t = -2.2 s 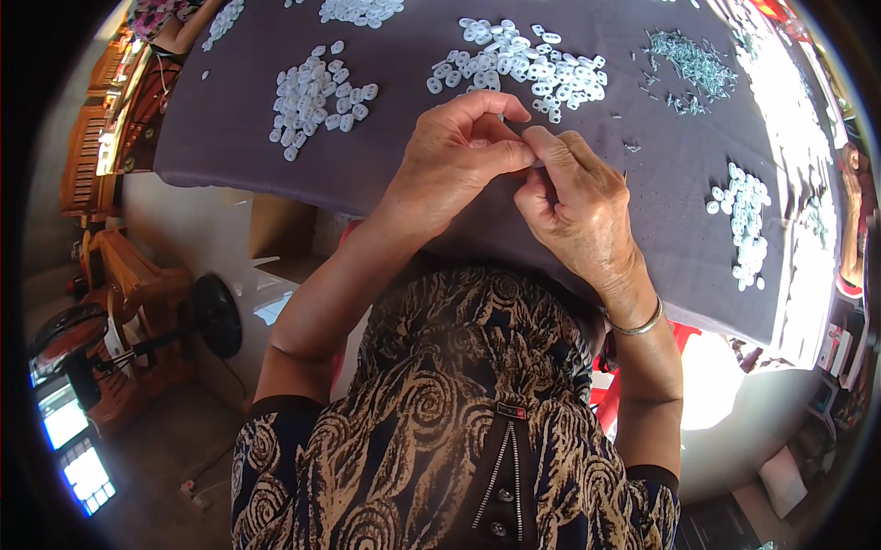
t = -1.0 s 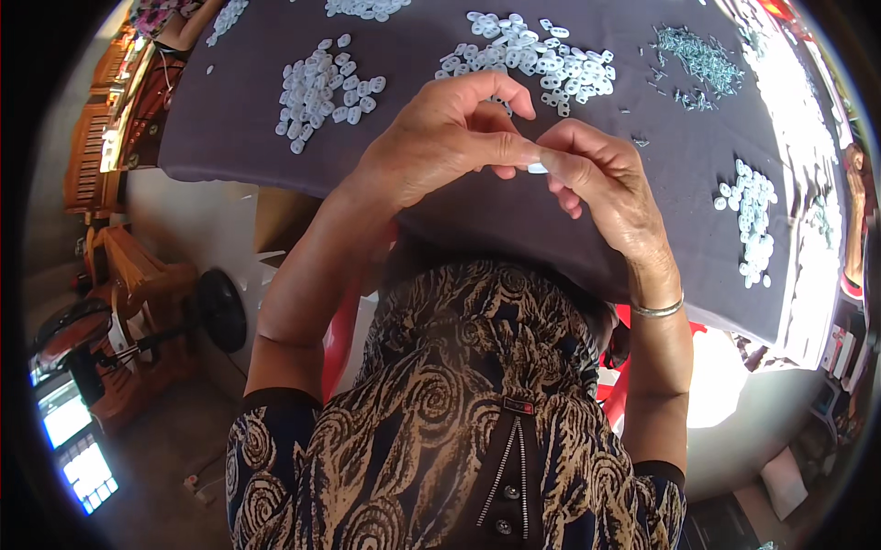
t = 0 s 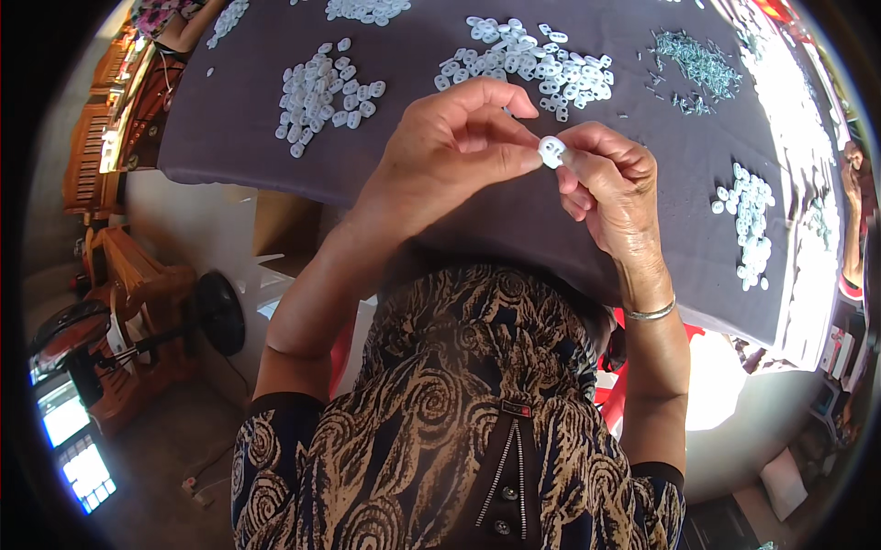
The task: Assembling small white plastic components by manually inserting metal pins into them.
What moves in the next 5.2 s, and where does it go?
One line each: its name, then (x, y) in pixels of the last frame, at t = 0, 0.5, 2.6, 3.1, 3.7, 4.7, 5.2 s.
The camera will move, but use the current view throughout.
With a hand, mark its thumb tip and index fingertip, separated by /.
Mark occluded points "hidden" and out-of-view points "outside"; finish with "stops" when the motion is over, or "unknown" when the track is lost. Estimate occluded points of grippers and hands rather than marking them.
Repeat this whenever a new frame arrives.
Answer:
left hand: (531, 154)/(536, 115) (537, 159)/(526, 98) (530, 159)/(547, 115) (531, 160)/(546, 117) (533, 149)/(544, 111) (334, 94)/(329, 88) (454, 106)/(444, 102)
right hand: (565, 152)/(548, 149) (567, 151)/(554, 151) (523, 177)/(540, 155) (519, 177)/(539, 146) (513, 178)/(534, 142) (563, 131)/(571, 130) (543, 187)/(547, 179)

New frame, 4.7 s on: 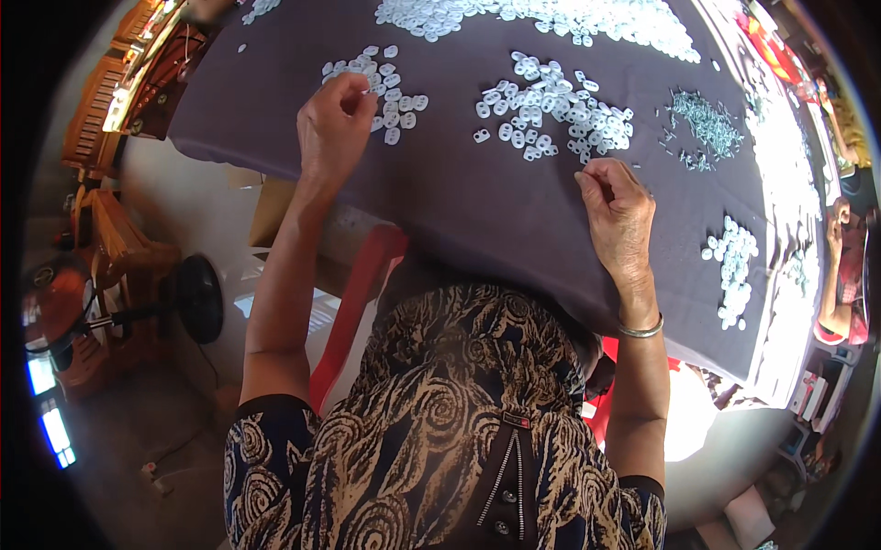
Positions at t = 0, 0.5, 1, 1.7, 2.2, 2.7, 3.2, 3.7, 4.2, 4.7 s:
left hand: (376, 99)/(372, 92) (486, 135)/(478, 129) (496, 160)/(492, 154) (561, 204)/(569, 190) (559, 186)/(565, 178) (564, 206)/(573, 199) (562, 196)/(571, 178) (562, 206)/(571, 184) (553, 207)/(565, 181) (554, 193)/(561, 165)
right hand: (584, 175)/(591, 175) (560, 223)/(565, 216) (541, 202)/(557, 187) (569, 207)/(579, 204) (574, 193)/(581, 187) (582, 215)/(583, 209) (577, 201)/(574, 200) (576, 208)/(575, 209) (579, 207)/(580, 203) (641, 170)/(643, 164)

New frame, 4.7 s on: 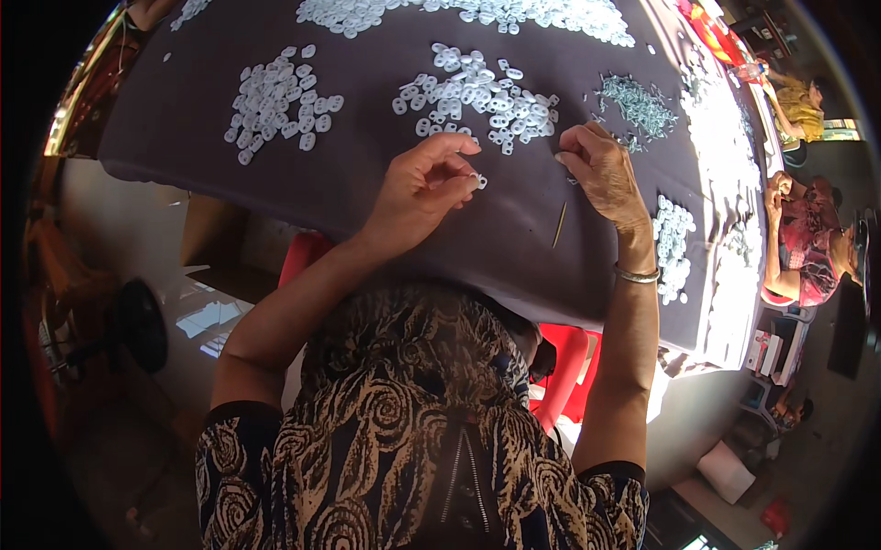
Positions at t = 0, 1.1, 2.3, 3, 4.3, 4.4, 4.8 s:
small white plastic base with holes: (479, 181) (481, 168) (475, 177) (447, 146) (433, 127) stops
small metal pin: (557, 157) (480, 160) hidden hidden hidden hidden hidden
white oval plastic cap: hidden hidden (481, 173) (530, 132) (497, 170) (497, 170) hidden
left hand: (475, 183)/(480, 154) (473, 171)/(472, 141) (482, 177)/(469, 148) (450, 153)/(441, 124) (431, 130)/(425, 106) stops
right hand: (567, 152)/(568, 146) (488, 150)/(482, 149) (474, 170)/(489, 173) (530, 129)/(520, 141) (496, 153)/(504, 150) (490, 137)/(497, 134) (469, 132)/(478, 125)

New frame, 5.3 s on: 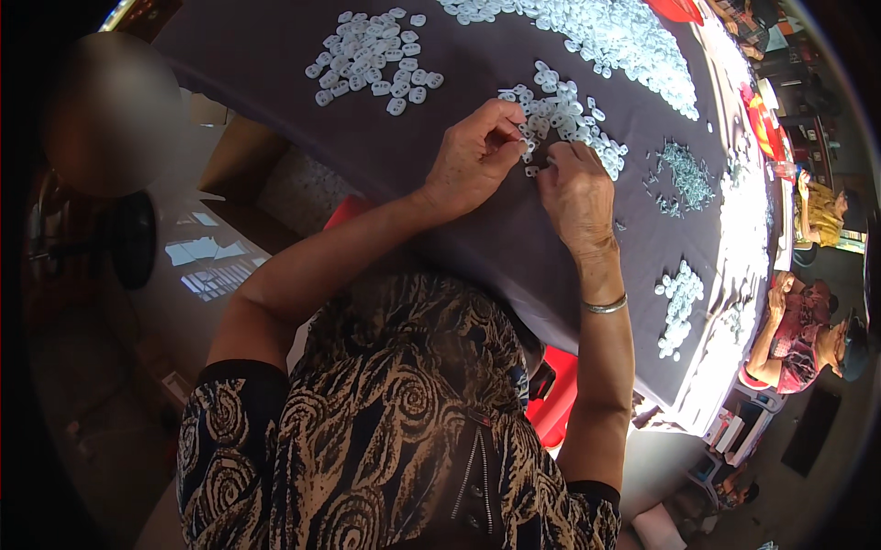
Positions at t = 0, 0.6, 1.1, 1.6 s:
small white plastic base with holes: (527, 146) (546, 187) stops
left hand: (522, 149)/(523, 124) (542, 189)/(548, 160) stops

